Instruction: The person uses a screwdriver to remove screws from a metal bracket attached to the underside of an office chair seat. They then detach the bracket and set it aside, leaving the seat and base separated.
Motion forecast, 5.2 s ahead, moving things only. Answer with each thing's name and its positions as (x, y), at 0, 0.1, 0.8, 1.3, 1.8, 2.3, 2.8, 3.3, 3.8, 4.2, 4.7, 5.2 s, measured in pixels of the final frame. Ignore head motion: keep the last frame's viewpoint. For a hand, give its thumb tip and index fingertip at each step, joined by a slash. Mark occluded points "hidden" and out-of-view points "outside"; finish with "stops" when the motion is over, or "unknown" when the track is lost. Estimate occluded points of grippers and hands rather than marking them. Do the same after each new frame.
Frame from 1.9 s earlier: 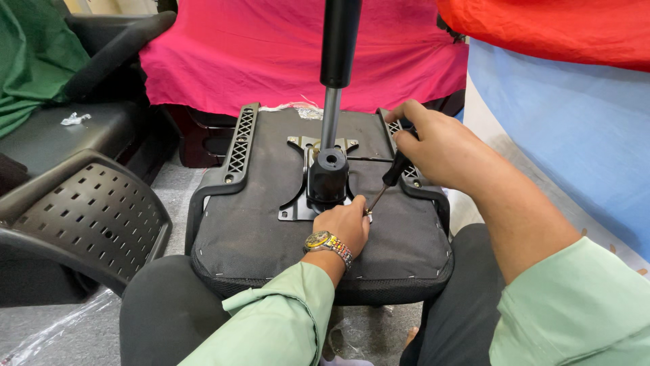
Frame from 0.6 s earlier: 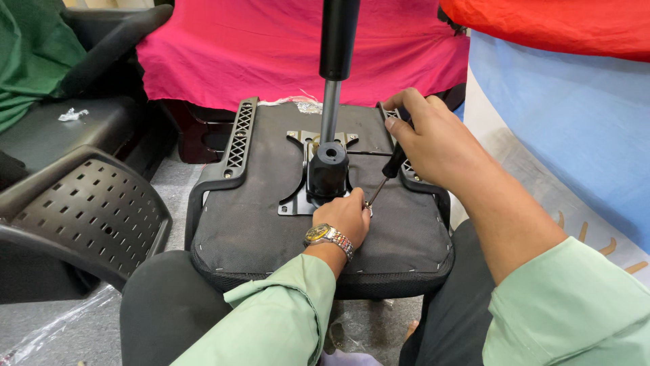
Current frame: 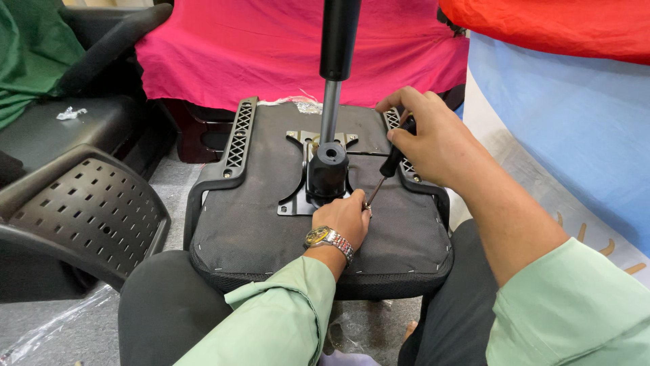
right hand: (391, 133)/(386, 109) (399, 139)/(384, 117) (389, 118)/(395, 107) (386, 125)/(401, 102) (389, 126)/(391, 104) (388, 129)/(390, 108) (386, 131)/(389, 103) (380, 127)/(390, 101) (392, 130)/(383, 106) (394, 138)/(386, 106) (397, 133)/(391, 97) (398, 140)/(379, 103)

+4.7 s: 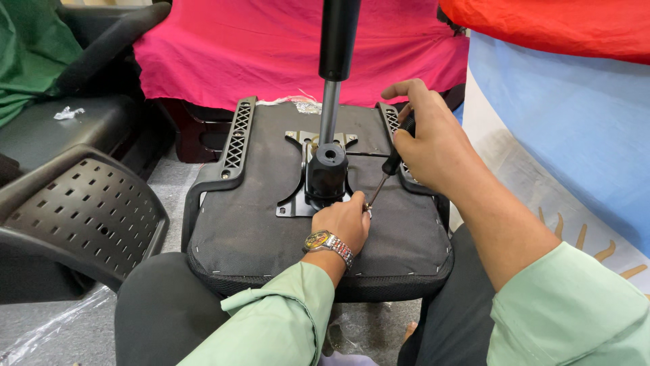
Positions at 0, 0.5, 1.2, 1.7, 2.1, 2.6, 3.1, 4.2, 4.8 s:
right hand: (397, 133)/(391, 97) (398, 140)/(379, 103) (378, 126)/(378, 94) (389, 120)/(389, 98) (388, 134)/(383, 99) (381, 136)/(383, 100) (392, 130)/(384, 107) (374, 134)/(382, 103) (390, 149)/(382, 119)

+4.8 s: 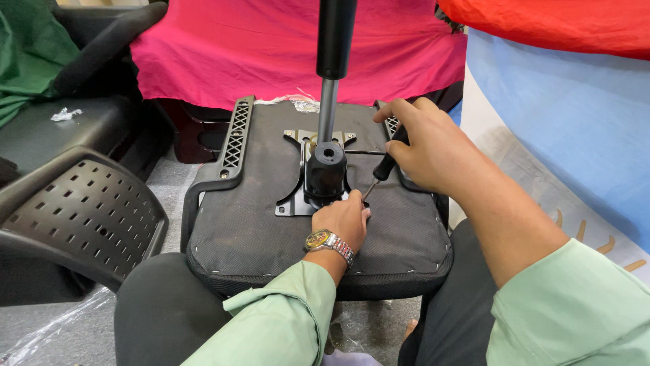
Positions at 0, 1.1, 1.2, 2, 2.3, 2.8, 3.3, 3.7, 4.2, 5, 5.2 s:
black-handled screwdriver: (384, 169) (410, 235) (405, 242) (368, 202) (364, 208) hidden hidden hidden hidden (386, 144) (398, 160)
black office chair seat with armrests: (317, 196) (317, 196) (317, 196) (317, 196) (314, 196) (314, 197) (312, 198) (307, 199) (305, 201) stops
metal seat bracket with gas cylinder and lever: (324, 166) (324, 166) (324, 166) (323, 164) (323, 166) (324, 167) (322, 167) (316, 168) (313, 171) (304, 170) (304, 170)
small metal screw: (363, 200) (348, 195) (340, 200) hidden hidden hidden hidden hidden hidden hidden hidden
left hand: (369, 209)/(358, 208) (346, 188)/(346, 205) (334, 193)/(338, 198) (343, 182)/(342, 197) (346, 179)/(342, 200) (349, 181)/(339, 206) (338, 188)/(328, 210) (324, 191)/(312, 213) (305, 193)/(288, 206) (284, 191)/(261, 179) (283, 190)/(263, 181)
right hand: (389, 146)/(381, 116) (358, 200)/(354, 180) (351, 206)/(346, 190) (366, 216)/(365, 194) (363, 218)/(368, 203) (357, 219)/(372, 205) (345, 232)/(362, 211) (328, 234)/(346, 215) (321, 250)/(325, 218) (375, 156)/(372, 134) (374, 195)/(377, 172)

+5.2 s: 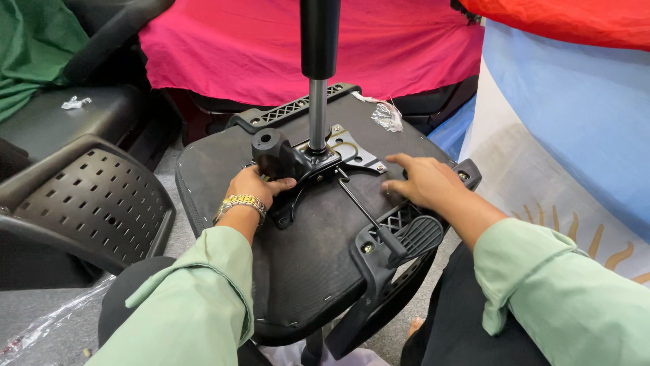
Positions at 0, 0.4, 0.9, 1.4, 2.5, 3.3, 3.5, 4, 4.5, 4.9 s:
black-handled screwdriver: (412, 155) (440, 191) (483, 247) (449, 247) (358, 178) (358, 172) (359, 171) (361, 173) (355, 182) (335, 187)
black office chair seat with armrests: (313, 199) (316, 191) (317, 189) (315, 190) (311, 189) (315, 185) (316, 184) (313, 185) (313, 186) (307, 184)
metal seat bracket with gas cylinder and lever: (316, 164) (311, 161) (306, 163) (306, 166) (307, 161) (308, 157) (308, 157) (307, 158) (308, 158) (296, 154)
left hand: (294, 184)/(275, 175) (286, 178)/(268, 170) (273, 170)/(253, 168) (270, 169)/(256, 170) (268, 165)/(256, 163) (287, 180)/(258, 159) (285, 181)/(258, 160) (284, 177)/(269, 174) (279, 180)/(268, 164) (254, 158)/(253, 153)
right hand: (386, 190)/(389, 167) (380, 215)/(395, 204) (351, 249)/(364, 225) (335, 295)/(353, 251) (343, 197)/(344, 158) (342, 190)/(352, 160) (341, 188)/(353, 158) (344, 191)/(349, 159) (340, 198)/(348, 170) (331, 204)/(332, 180)

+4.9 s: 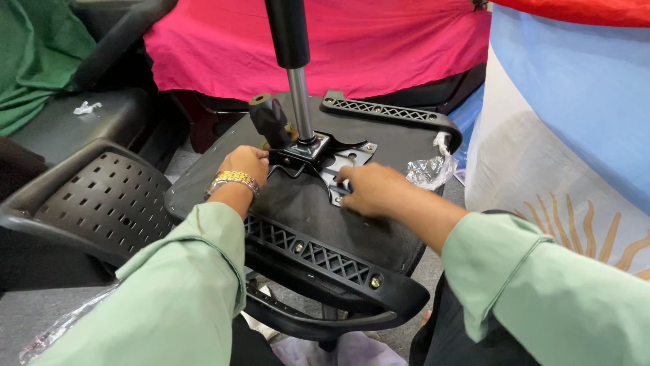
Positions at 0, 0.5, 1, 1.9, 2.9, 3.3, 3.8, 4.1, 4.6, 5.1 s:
black-handled screwdriver: (346, 186) hidden hidden hidden (304, 148) (296, 155) (294, 157) (298, 152) (296, 156) (288, 157)
black office chair seat with armrests: (319, 184) (322, 179) (321, 187) (331, 189) (330, 195) stops
metal seat bracket with gas cylinder and lever: (308, 154) (314, 144) (310, 154) (295, 154) (284, 179) stops
small metal screw: (336, 199) (336, 199) (336, 199) (336, 199) (336, 199) (304, 207) stops
left hand: (266, 159)/(266, 154) (338, 196)/(331, 173) (307, 200)/(295, 183) (300, 198)/(300, 190) (311, 210)/(298, 186) (309, 210)/(298, 205) stops
right hand: (343, 203)/(344, 179) (419, 141)/(432, 119) (428, 186)/(442, 150) (446, 226)/(494, 232) (291, 118)/(287, 97) (282, 129)/(277, 106) (284, 136)/(277, 121) (283, 122)/(272, 101) (271, 117)/(264, 98) (265, 119)/(245, 99)

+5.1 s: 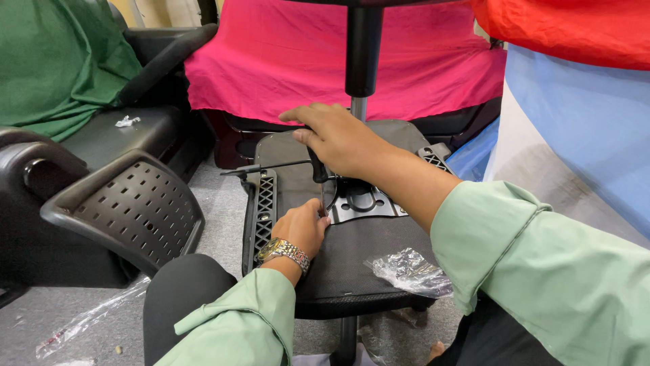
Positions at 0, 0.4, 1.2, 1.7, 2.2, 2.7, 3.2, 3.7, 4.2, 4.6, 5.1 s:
right hand: (300, 134)/(282, 116) (304, 134)/(294, 118) (290, 146)/(298, 133) (299, 148)/(279, 127) (308, 147)/(297, 99) (295, 139)/(282, 94) (295, 142)/(280, 113) (292, 140)/(275, 108) (307, 127)/(292, 106) (303, 138)/(308, 114) (312, 130)/(322, 107)

